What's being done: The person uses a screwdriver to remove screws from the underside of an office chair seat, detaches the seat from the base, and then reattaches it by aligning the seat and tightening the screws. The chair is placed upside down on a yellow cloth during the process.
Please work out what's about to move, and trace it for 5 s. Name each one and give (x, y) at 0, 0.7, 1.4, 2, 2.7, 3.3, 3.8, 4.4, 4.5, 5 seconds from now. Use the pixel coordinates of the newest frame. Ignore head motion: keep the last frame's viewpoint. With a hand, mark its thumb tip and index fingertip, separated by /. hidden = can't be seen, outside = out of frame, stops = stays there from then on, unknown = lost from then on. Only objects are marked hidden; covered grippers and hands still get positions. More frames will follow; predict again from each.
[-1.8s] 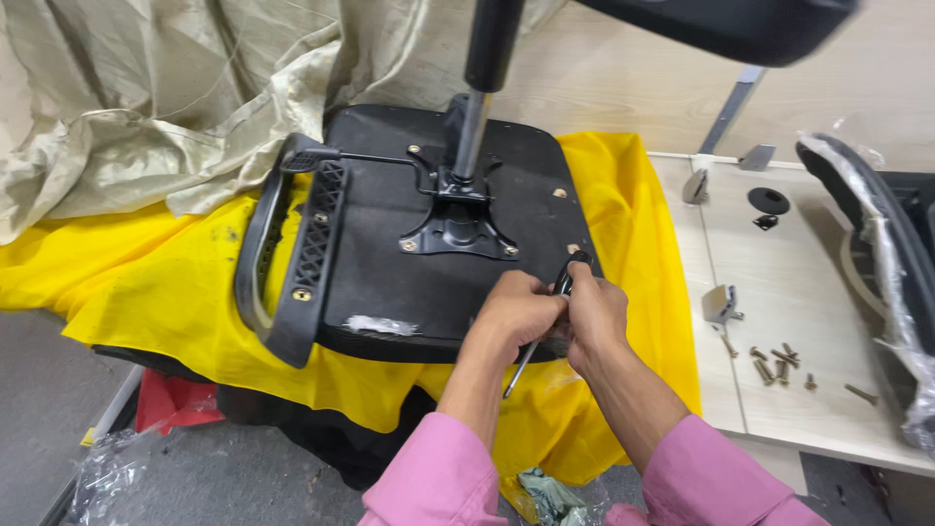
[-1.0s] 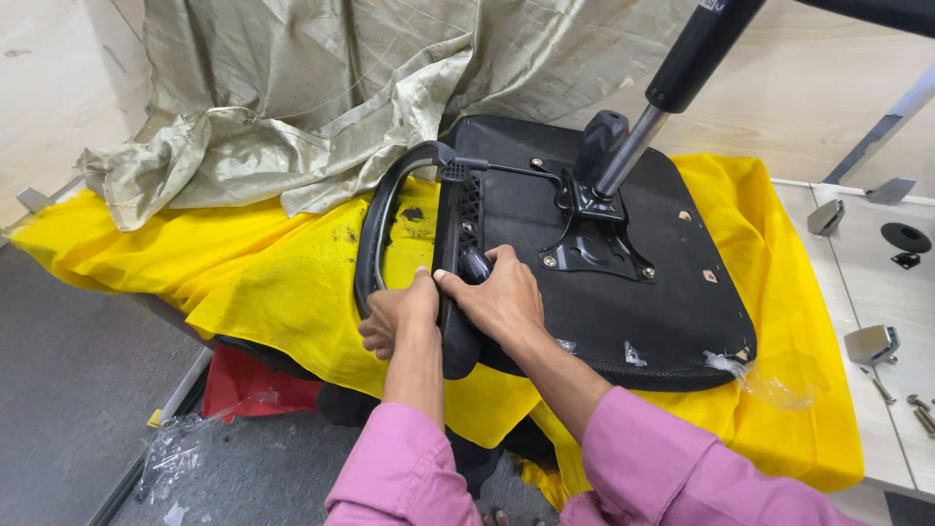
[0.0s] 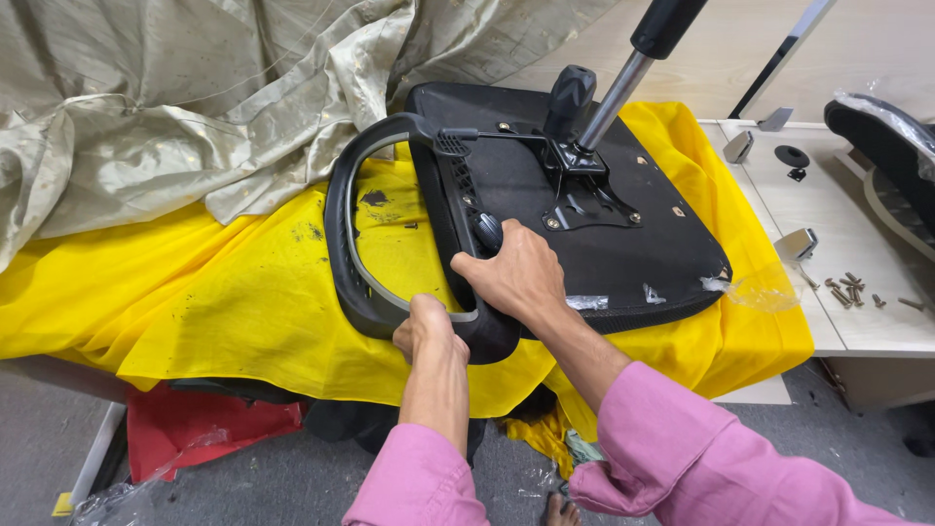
black-handled screwdriver: (489, 234) (498, 229) (495, 229) (482, 269) (443, 266) (487, 252) (660, 309) outside outside outside
black loop armrest with silver trim: (405, 234) (410, 231) (395, 225) (391, 241) (338, 235) (373, 209) (504, 225) (731, 281) (765, 281) (918, 215)
left hand: (429, 304)/(437, 310) (432, 294)/(440, 303) (433, 286)/(442, 307) (405, 301)/(388, 330) (360, 296)/(322, 335) (373, 259)/(326, 307) (517, 287)/(441, 331) (789, 353)/(660, 389) (830, 344)/(693, 372) outside/(838, 273)
right hand: (464, 261)/(500, 247) (465, 253)/(498, 253) (469, 254)/(507, 250) (453, 290)/(488, 291) (416, 285)/(431, 294) (455, 269)/(473, 284) (619, 321)/(627, 342) (927, 403)/(916, 417) outside outside

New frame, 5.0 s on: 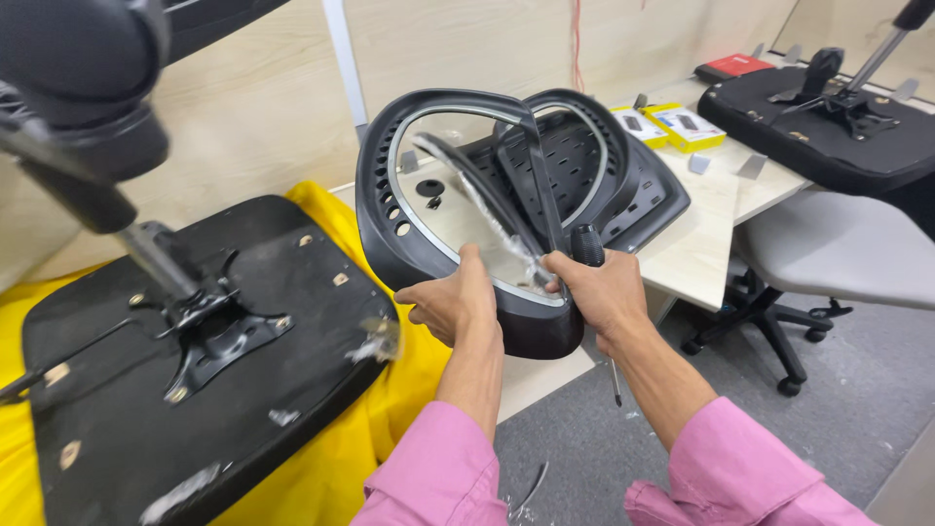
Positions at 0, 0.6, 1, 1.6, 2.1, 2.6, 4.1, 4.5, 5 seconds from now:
black-handled screwdriver: (592, 270) (632, 171) (612, 167) (549, 134) (381, 222) (191, 284) (115, 307) (110, 300) (104, 299)
black loop armrest with silver trim: (465, 216) (531, 156) (527, 172) (535, 152) stops
left hand: (475, 251)/(400, 303) (555, 166)/(501, 175) (557, 179)/(511, 195) (514, 188)/(488, 194) (357, 257)/(347, 255) (225, 318)/(215, 293) (159, 318)/(167, 312) (157, 313)/(167, 309) (152, 315)/(161, 299)
right hand: (548, 264)/(551, 273) (601, 159)/(605, 175) (584, 168)/(615, 174) (538, 132)/(551, 127) (349, 197)/(361, 191) (139, 264)/(153, 249) (36, 235)/(54, 278) (30, 229)/(49, 275) (26, 223)/(65, 270)

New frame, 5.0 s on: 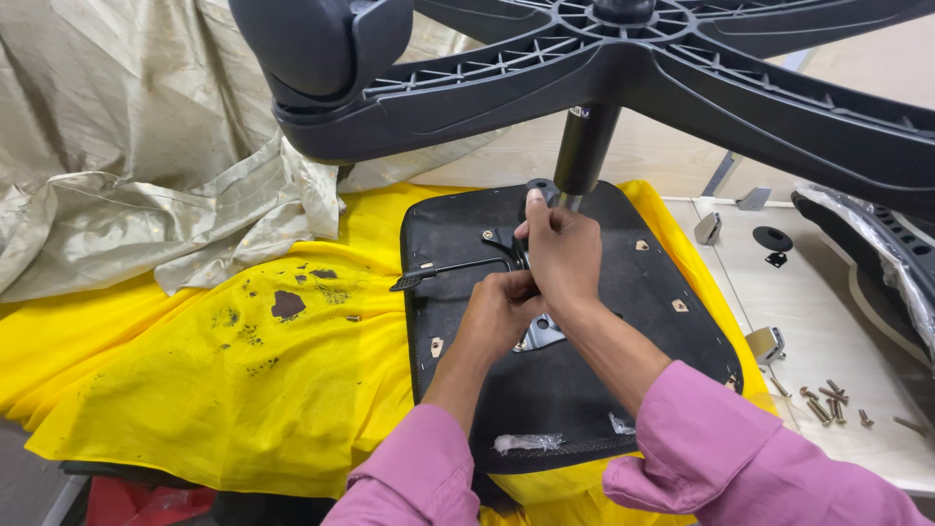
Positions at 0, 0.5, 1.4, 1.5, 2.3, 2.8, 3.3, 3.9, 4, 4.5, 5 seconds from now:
left hand: (546, 302)/(549, 286) (550, 296)/(541, 289) (546, 287)/(539, 263) (541, 292)/(524, 274) (548, 282)/(532, 262) (540, 279)/(519, 262) (527, 268)/(544, 244) (553, 271)/(547, 251) (540, 278)/(519, 262) (549, 278)/(520, 257) (538, 279)/(512, 257)
right hand: (533, 194)/(526, 242) (516, 212)/(530, 236) (522, 247)/(517, 220) (519, 254)/(521, 224) (522, 249)/(527, 221) (519, 252)/(525, 219) (527, 251)/(541, 222) (535, 245)/(534, 213) (528, 252)/(536, 217) (531, 244)/(538, 216) (509, 244)/(509, 221)

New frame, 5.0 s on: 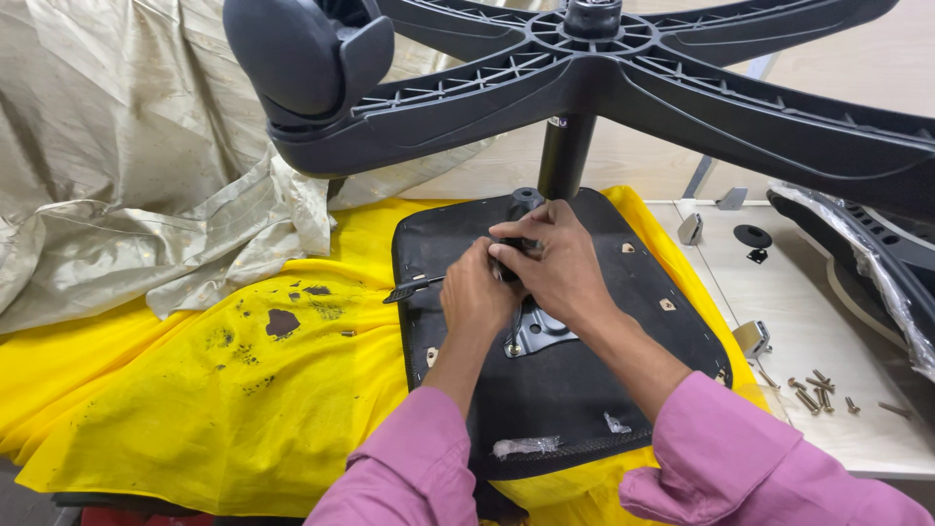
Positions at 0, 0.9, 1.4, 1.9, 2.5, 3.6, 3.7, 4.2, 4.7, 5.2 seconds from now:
left hand: (525, 282)/(498, 262) (523, 288)/(504, 278) (532, 285)/(517, 269) (527, 277)/(517, 257) (537, 286)/(519, 273) (548, 282)/(537, 248) (536, 292)/(534, 266) (536, 281)/(532, 264) (530, 294)/(504, 277) (523, 285)/(521, 274)
right hand: (494, 250)/(493, 227) (505, 228)/(499, 210) (513, 242)/(512, 222) (522, 234)/(514, 213) (527, 218)/(525, 234) (521, 211)/(517, 186) (527, 207)/(518, 190) (494, 230)/(479, 212) (519, 206)/(511, 231) (509, 209)/(506, 211)

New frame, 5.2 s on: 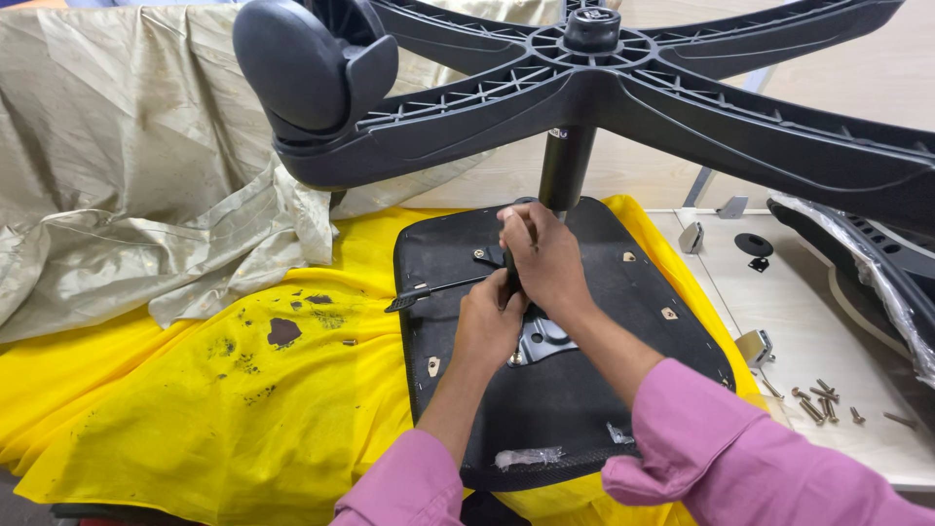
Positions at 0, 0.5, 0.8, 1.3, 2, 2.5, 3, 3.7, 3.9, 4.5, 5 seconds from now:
black-handled screwdriver: (514, 278) (517, 274) (521, 290) (530, 271) (530, 285) (564, 297) (556, 368) (566, 371) (574, 367) (623, 389) (715, 395)
metal screw: (513, 359) (513, 359) (513, 359) (513, 359) (512, 358) (515, 360) (519, 353) (534, 357) (546, 355) (598, 364) (699, 359)
left hand: (525, 293)/(523, 281) (544, 299)/(531, 258) (526, 289)/(516, 279) (538, 287)/(533, 262) (509, 383)/(507, 349) (514, 361)/(508, 349) (514, 359)/(507, 353) (529, 356)/(529, 346) (545, 365)/(545, 353) (579, 361)/(579, 357) (673, 350)/(669, 347)
right hand: (512, 217)/(508, 219) (515, 210)/(506, 202) (506, 215)/(505, 233) (525, 200)/(521, 202) (509, 261)/(527, 222) (568, 261)/(578, 267) (525, 338)/(532, 343) (534, 341)/(547, 333) (545, 348)/(553, 349) (589, 366)/(595, 365) (684, 358)/(687, 363)

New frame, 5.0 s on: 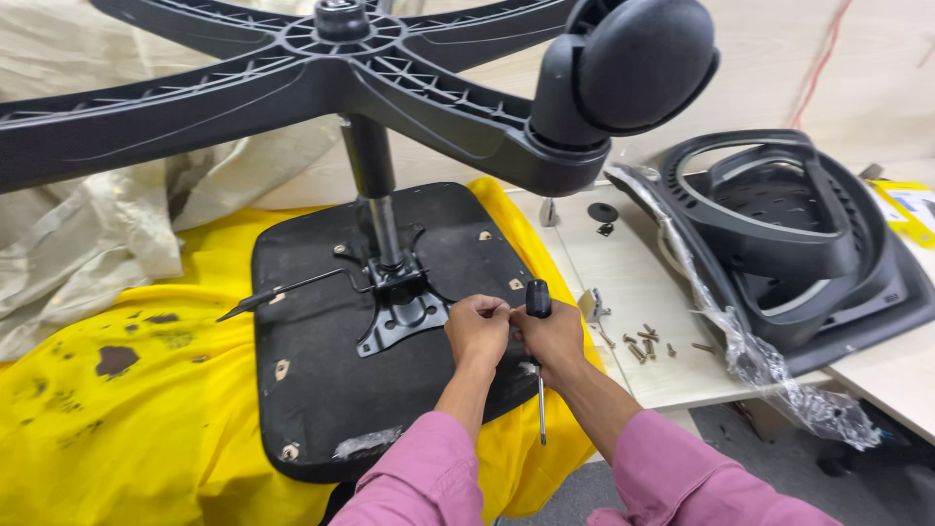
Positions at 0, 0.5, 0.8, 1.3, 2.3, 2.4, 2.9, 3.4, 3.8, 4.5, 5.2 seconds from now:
black-handled screwdriver: (539, 343) (642, 364) (670, 365) (670, 361) (504, 272) (486, 266) (473, 232) (471, 233) (476, 237) (471, 235) (483, 242)
metal screw: (510, 311) (626, 335) (654, 347) (653, 345) hidden hidden hidden hidden hidden hidden hidden
left hand: (505, 309)/(504, 307) (610, 331)/(611, 321) (626, 334)/(628, 325) (633, 337)/(634, 329) (510, 304)/(511, 294) (499, 292)/(495, 282) (481, 253)/(487, 249) (479, 253)/(487, 248) (481, 259)/(475, 252) (494, 257)/(483, 243) (491, 273)/(477, 261)
right hand: (511, 314)/(515, 319) (626, 338)/(634, 344) (649, 343)/(656, 345) (649, 338)/(658, 338) (482, 236)/(495, 223) (471, 228)/(482, 204) (460, 203)/(473, 184) (457, 204)/(471, 188) (462, 209)/(477, 192) (461, 208)/(462, 191) (468, 218)/(477, 199)

